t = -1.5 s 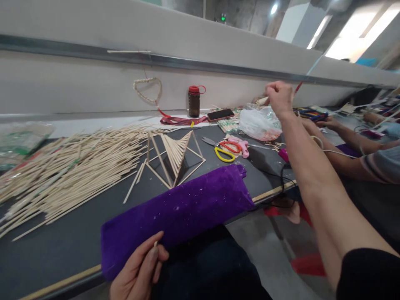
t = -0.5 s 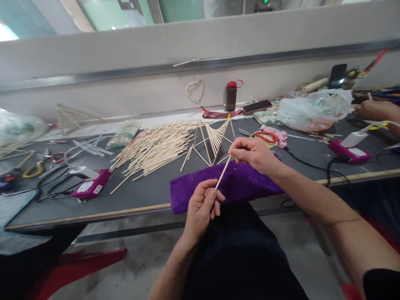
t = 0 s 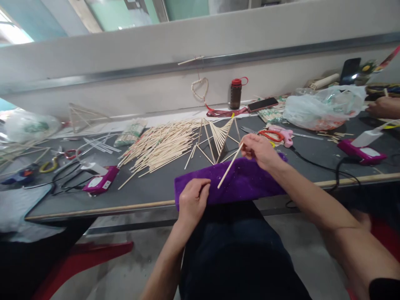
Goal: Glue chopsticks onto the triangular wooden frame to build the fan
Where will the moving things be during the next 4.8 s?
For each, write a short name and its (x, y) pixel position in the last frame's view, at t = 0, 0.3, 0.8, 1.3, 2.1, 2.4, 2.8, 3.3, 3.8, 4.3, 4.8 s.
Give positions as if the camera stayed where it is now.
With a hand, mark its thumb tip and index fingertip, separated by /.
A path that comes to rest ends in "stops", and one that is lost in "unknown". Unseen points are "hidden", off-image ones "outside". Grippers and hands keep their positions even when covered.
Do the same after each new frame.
single wooden chopstick: (230, 166) (224, 181) (225, 183) (224, 187) (225, 181) (227, 165) (251, 163) (275, 167) (277, 170) (278, 170) (251, 146)
left hand: (208, 185)/(211, 183) (204, 182)/(205, 174) (204, 184)/(206, 176) (204, 183)/(206, 176) (208, 175)/(210, 171) (228, 173)/(227, 175) (245, 172)/(245, 172) (270, 169)/(269, 170) (270, 173)/(270, 173) (271, 172)/(269, 172) (252, 152)/(255, 163)
right hand: (241, 140)/(242, 146) (230, 157)/(230, 162) (230, 158)/(232, 164) (233, 162)/(233, 167) (231, 155)/(232, 159) (237, 155)/(236, 154) (268, 167)/(263, 160) (286, 154)/(280, 155) (331, 103)/(328, 100) outside (378, 5)/(376, 6)

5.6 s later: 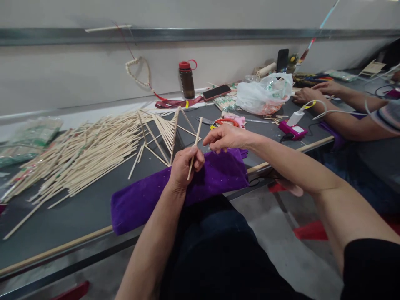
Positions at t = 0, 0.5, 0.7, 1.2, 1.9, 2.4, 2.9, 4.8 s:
single wooden chopstick: (194, 148) (191, 139) (190, 140) (190, 141) (195, 142) (191, 141) (199, 144) (195, 142)
left hand: (198, 147)/(202, 161) (201, 146)/(204, 145) (207, 151)/(206, 145) (206, 149)/(205, 154) (207, 150)/(207, 152) (206, 149)/(206, 151) (209, 154)/(210, 157) (208, 150)/(208, 149)
right hand: (212, 149)/(205, 147) (207, 138)/(211, 139) (201, 133)/(205, 135) (195, 128)/(199, 131) (207, 147)/(205, 148) (207, 146)/(203, 144) (207, 145)/(207, 149) (278, 65)/(282, 66)

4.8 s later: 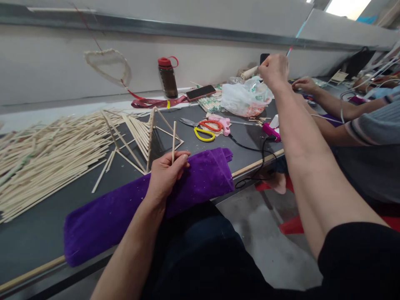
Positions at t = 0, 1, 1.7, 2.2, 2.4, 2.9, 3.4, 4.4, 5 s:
single wooden chopstick: (174, 148) (178, 150) (180, 150) (218, 180) (214, 186) (218, 155) (184, 172) (157, 182) (183, 163)
left hand: (188, 156)/(190, 155) (191, 159)/(192, 156) (192, 159)/(193, 157) (210, 186)/(215, 190) (210, 196)/(216, 200) (185, 266)/(193, 258) (155, 207)/(153, 192) (150, 212)/(139, 197) (150, 210)/(138, 195)
right hand: (259, 69)/(264, 71) (267, 73)/(276, 82) (242, 163)/(243, 163) (221, 189)/(212, 176) (214, 185)/(209, 188) (220, 143)/(220, 149) (182, 175)/(182, 174) (164, 180)/(167, 178) (187, 164)/(191, 163)

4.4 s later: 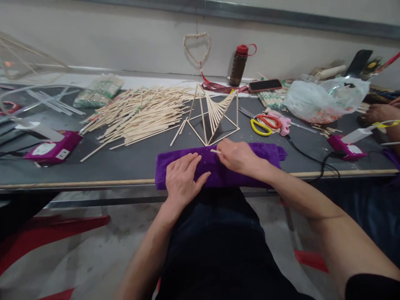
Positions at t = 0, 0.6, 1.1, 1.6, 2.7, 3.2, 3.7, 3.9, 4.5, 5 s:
single wooden chopstick: (216, 152) (238, 144) (279, 184) (281, 179) (292, 186) (311, 179) (277, 183) (273, 182) (289, 148) (280, 144)
right hand: (223, 151)/(223, 151) (242, 146)/(243, 146) (272, 182)/(271, 180) (275, 178)/(273, 178) (288, 182)/(284, 176) (310, 176)/(306, 175) (275, 180)/(269, 178) (274, 178)/(270, 178) (282, 150)/(280, 150) (284, 146)/(284, 147)

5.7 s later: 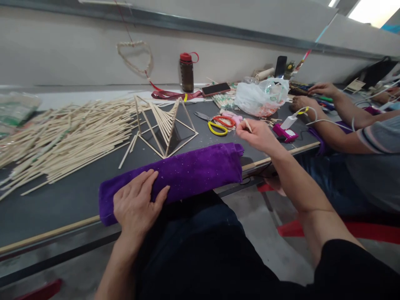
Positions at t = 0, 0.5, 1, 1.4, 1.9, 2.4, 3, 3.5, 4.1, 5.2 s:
single wooden chopstick: (249, 127) (211, 134) (210, 136) (214, 123) (208, 133) (217, 115) (214, 112) (205, 139) (217, 146) (205, 152)
left hand: (166, 187)/(158, 171) (165, 188)/(158, 172) (165, 187)/(158, 172) (165, 188)/(158, 171) (165, 188)/(158, 172) (161, 186)/(154, 171) (206, 146)/(210, 147) (192, 147)/(199, 151) (198, 153)/(200, 151) (199, 155)/(201, 154)
right hand: (240, 133)/(241, 137) (214, 138)/(216, 142) (210, 140)/(213, 142) (213, 129)/(215, 133) (211, 137)/(210, 139) (211, 124)/(213, 127) (198, 124)/(203, 128) (197, 146)/(195, 152) (207, 149)/(198, 141) (200, 154)/(197, 155)

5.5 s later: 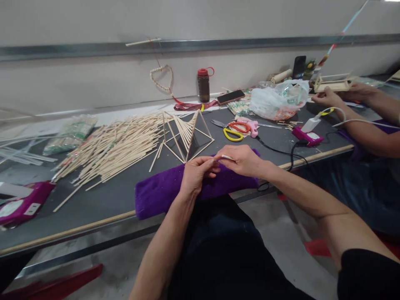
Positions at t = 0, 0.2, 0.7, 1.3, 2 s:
single wooden chopstick: (230, 158) (236, 155) (233, 162) (227, 154) (231, 146)
left hand: (216, 160)/(215, 161) (217, 161)/(215, 162) (203, 158)/(203, 158) (210, 160)/(211, 167) (206, 161)/(208, 156)
right hand: (221, 159)/(216, 162) (219, 166)/(210, 153) (213, 168)/(213, 171) (211, 162)/(204, 157) (218, 153)/(221, 156)

